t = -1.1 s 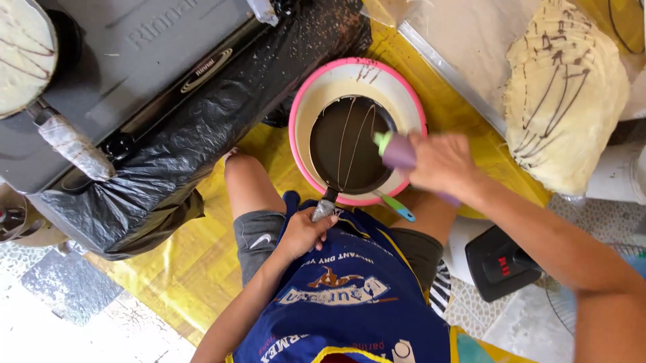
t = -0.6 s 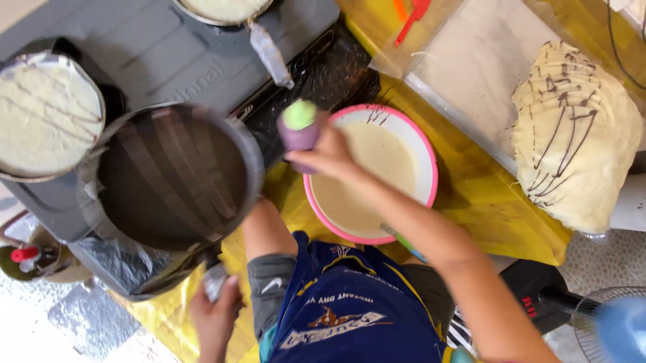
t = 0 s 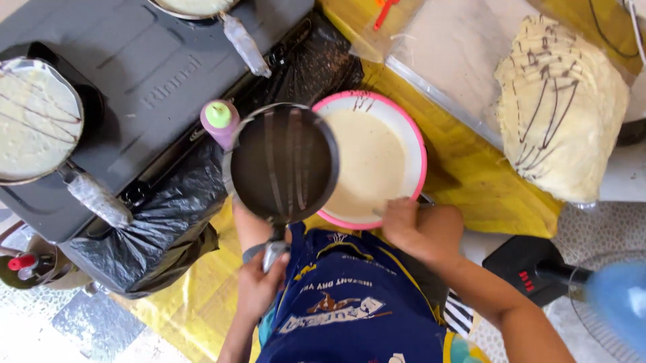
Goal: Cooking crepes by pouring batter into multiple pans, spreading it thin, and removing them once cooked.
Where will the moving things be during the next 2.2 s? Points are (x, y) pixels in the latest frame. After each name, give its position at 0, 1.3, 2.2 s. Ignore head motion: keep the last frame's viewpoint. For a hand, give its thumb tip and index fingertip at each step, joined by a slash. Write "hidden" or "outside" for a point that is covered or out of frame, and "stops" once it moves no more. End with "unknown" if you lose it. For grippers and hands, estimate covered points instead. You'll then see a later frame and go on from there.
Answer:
black frying pan with wrapped handle: (282, 164) (327, 141) (365, 165)
ladle with green handle: (381, 213) (412, 161) (402, 164)
left hand: (284, 256)/(274, 274) (311, 194)/(305, 209) (338, 196)/(335, 216)
right hand: (391, 212)/(388, 219) (451, 207)/(449, 184) (427, 211)/(429, 190)

